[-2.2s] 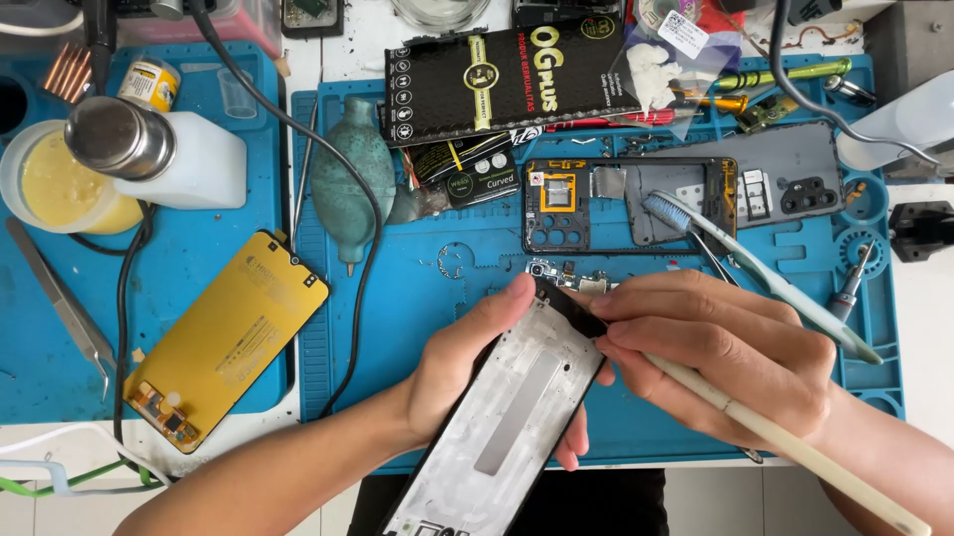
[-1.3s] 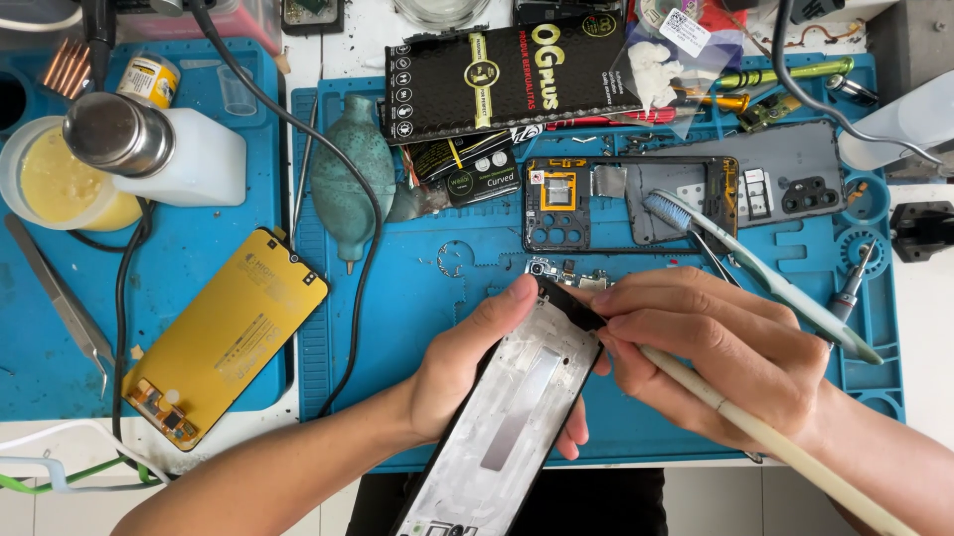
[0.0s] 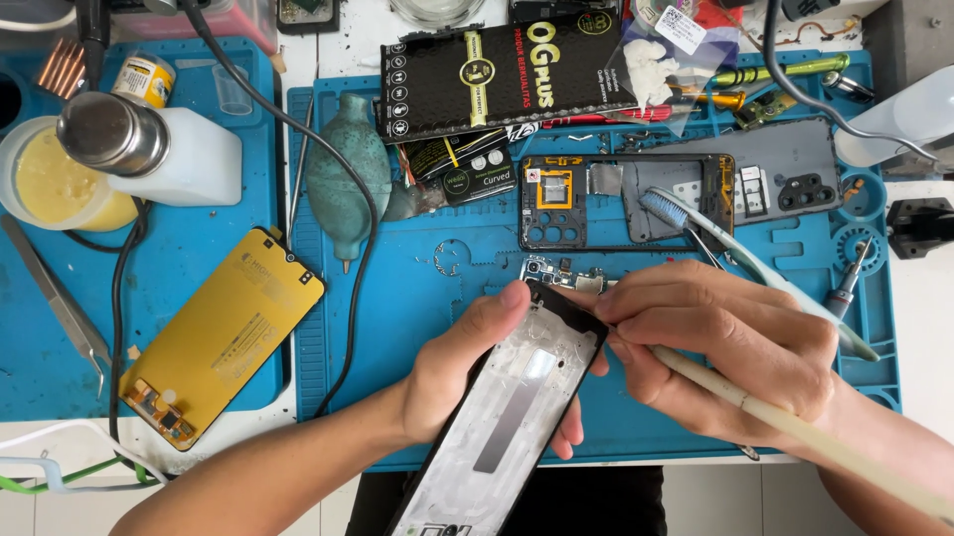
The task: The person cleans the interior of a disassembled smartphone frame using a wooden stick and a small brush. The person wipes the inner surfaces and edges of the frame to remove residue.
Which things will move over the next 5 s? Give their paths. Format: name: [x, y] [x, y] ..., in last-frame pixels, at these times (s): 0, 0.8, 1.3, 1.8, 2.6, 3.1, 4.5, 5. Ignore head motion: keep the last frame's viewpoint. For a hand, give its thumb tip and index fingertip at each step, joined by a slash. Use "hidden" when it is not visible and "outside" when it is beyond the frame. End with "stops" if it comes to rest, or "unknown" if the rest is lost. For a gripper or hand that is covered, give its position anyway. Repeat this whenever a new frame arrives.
silver and black smartphone frame: [502, 423] [500, 422] [498, 423] [499, 424] [493, 430] [493, 432] [491, 440] [490, 445]
cream stick tool with blade tip: [766, 414] [772, 404] [776, 398] [774, 393] [793, 350] [798, 348] [799, 332] [799, 324]
left hand: [516, 286]/[612, 309] [520, 287]/[612, 321] [518, 281]/[614, 334] [522, 281]/[610, 347] [524, 284]/[609, 407] [529, 293]/[610, 416] [535, 299]/[646, 394] [537, 308]/[650, 392]
right hand: [623, 342]/[631, 334] [627, 336]/[633, 332] [621, 348]/[635, 327] [625, 345]/[626, 322] [640, 347]/[640, 318] [640, 351]/[645, 326] [651, 354]/[654, 338] [653, 353]/[654, 336]

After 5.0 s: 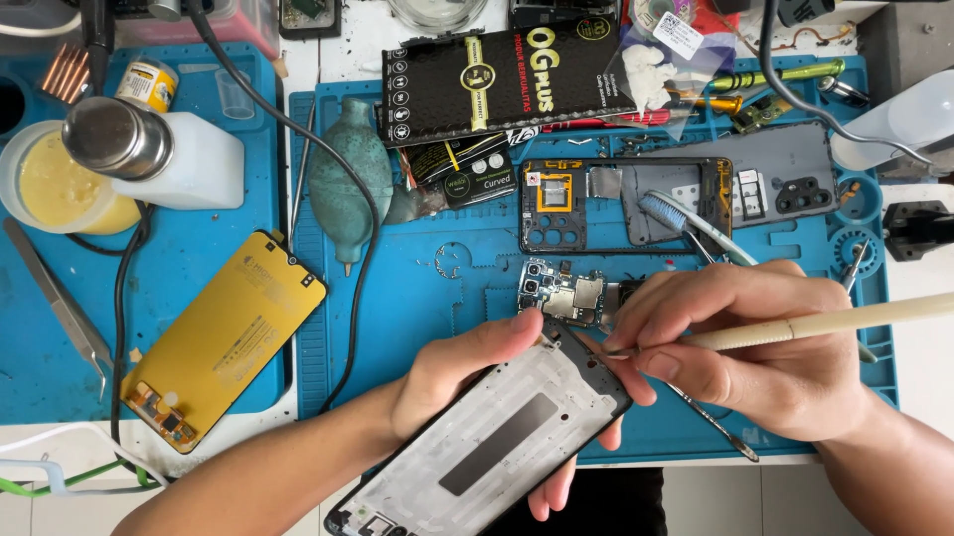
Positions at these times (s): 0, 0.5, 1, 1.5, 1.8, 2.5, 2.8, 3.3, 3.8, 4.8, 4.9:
silver and black smartphone frame: [489, 447] [489, 456] [538, 402] [525, 395] [527, 447] [529, 384] [542, 385] [542, 395] stops
cream stick tool with blade tip: [793, 328] [789, 312] [798, 289] [719, 351] [740, 232] [595, 318] [572, 326] [549, 335] [544, 332] stops
left hand: [536, 311]/[648, 395] [541, 331]/[653, 418] [501, 302]/[615, 300] [480, 287]/[586, 279] [495, 360]/[618, 377] [466, 297]/[570, 275] [480, 300]/[565, 280] [493, 310]/[572, 296] stops
right hand: [650, 356]/[652, 339] [660, 363]/[659, 359] [720, 287]/[708, 261] [695, 414]/[653, 220] [762, 310]/[727, 175] [625, 342]/[602, 300] [583, 344]/[556, 308] [562, 361]/[555, 325] [558, 358]/[548, 324] stops

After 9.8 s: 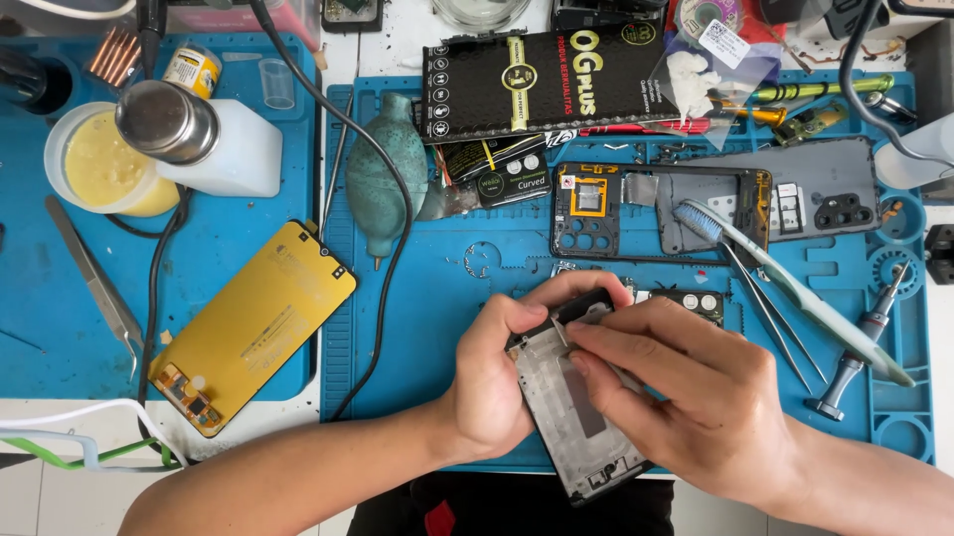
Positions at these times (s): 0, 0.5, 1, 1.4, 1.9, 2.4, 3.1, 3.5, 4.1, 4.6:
cream stick tool with blade tip: [568, 341] [567, 337] [565, 332] [557, 339] [565, 333] [562, 333] [555, 336] [560, 334] [589, 335] [646, 311]
left hand: [537, 305]/[622, 306] [539, 300]/[621, 308] [537, 300]/[614, 304] [542, 300]/[615, 306] [542, 299]/[616, 304] [541, 295]/[617, 303] [541, 294]/[616, 302] [542, 285]/[621, 302] [546, 279]/[620, 296] [540, 251]/[628, 312]
right hand: [585, 362]/[574, 334] [580, 358]/[574, 330] [579, 350]/[575, 325] [569, 359]/[562, 331] [580, 349]/[573, 326] [575, 349]/[570, 327] [567, 353]/[562, 326] [574, 350]/[569, 328] [607, 349]/[598, 319] [659, 337]/[649, 288]

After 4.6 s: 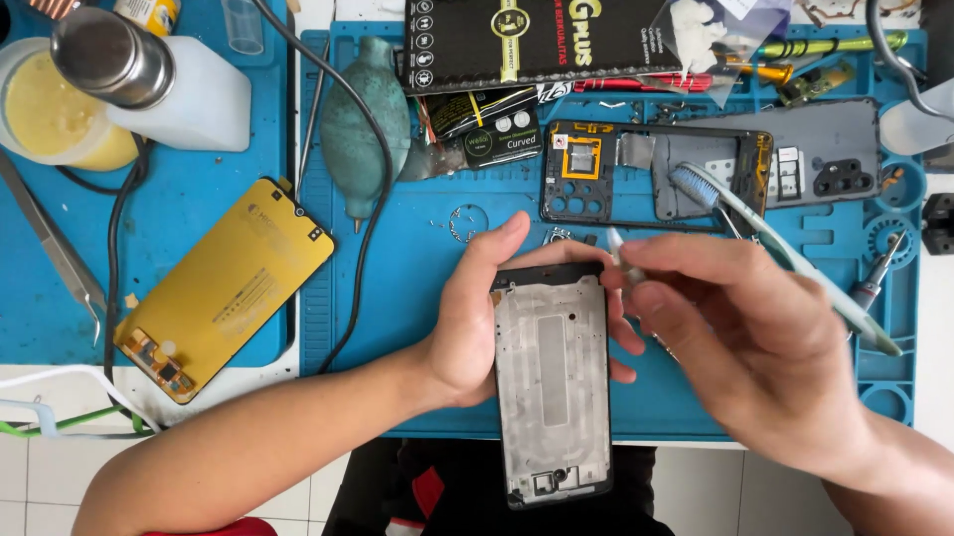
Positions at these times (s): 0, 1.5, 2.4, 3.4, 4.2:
silver and black smartphone frame: [553, 380] [558, 413] [533, 419] [545, 408] [535, 401]
cream stick tool with blade tip: [635, 278] [788, 367] [742, 323] [781, 192] [781, 185]
pale green toothbrush with blue bristles: [784, 250] [784, 250] [784, 250] [784, 250] [721, 293]
left hand: [526, 214]/[617, 280] [512, 224]/[647, 319] [502, 210]/[634, 355] [508, 206]/[637, 340] [499, 198]/[629, 327]
right hand: [647, 305]/[639, 253] [641, 347]/[613, 324] [621, 309]/[605, 275] [802, 245]/[828, 217] [755, 319]/[688, 265]

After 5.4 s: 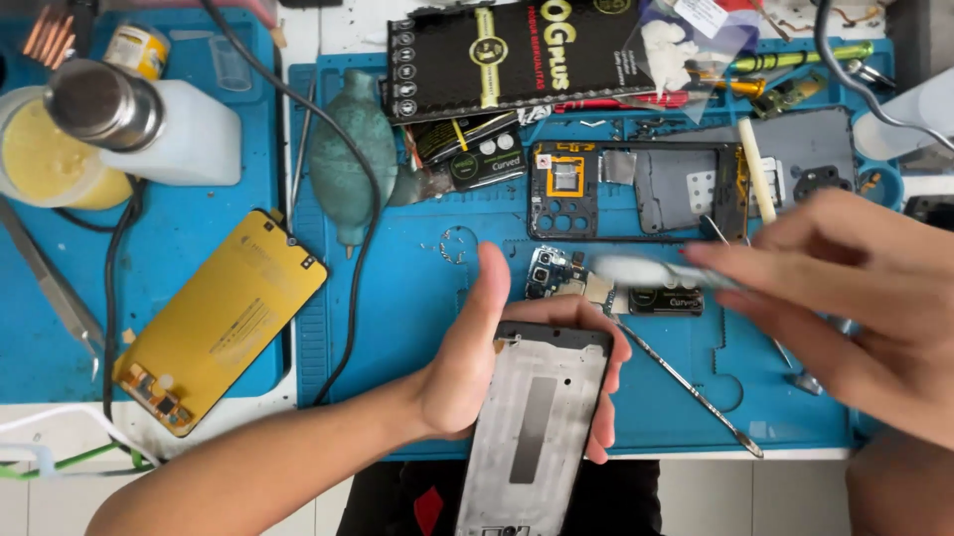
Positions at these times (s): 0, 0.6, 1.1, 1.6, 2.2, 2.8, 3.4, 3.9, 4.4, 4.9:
silver and black smartphone frame: [532, 435] [535, 431] [534, 431] [535, 426] [531, 402] [528, 403] [524, 410] [533, 402] [530, 425] [534, 436]
cream stick tool with blade tip: [760, 189] [760, 189] [760, 189] [760, 189] [760, 189] [766, 209] [815, 309] [703, 308] [789, 370] [769, 410]
pale green toothbrush with blue bristles: [730, 283] [673, 317] [692, 314] [804, 238] [859, 214] [808, 224] stops
left hand: [496, 247]/[619, 364] [501, 249]/[612, 364] [495, 245]/[617, 361] [491, 245]/[613, 349] [457, 208]/[591, 302] [465, 207]/[598, 306] [474, 212]/[602, 317] [485, 217]/[604, 305] [505, 236]/[618, 344] [514, 253]/[618, 355]
right hand: [748, 302]/[687, 236] [689, 324]/[635, 300] [709, 320]/[654, 303] [799, 276]/[768, 211] [806, 216]/[854, 166] [768, 216]/[793, 218] [776, 307]/[814, 317] [650, 346]/[650, 328] [678, 339]/[730, 337] [621, 349]/[625, 347]

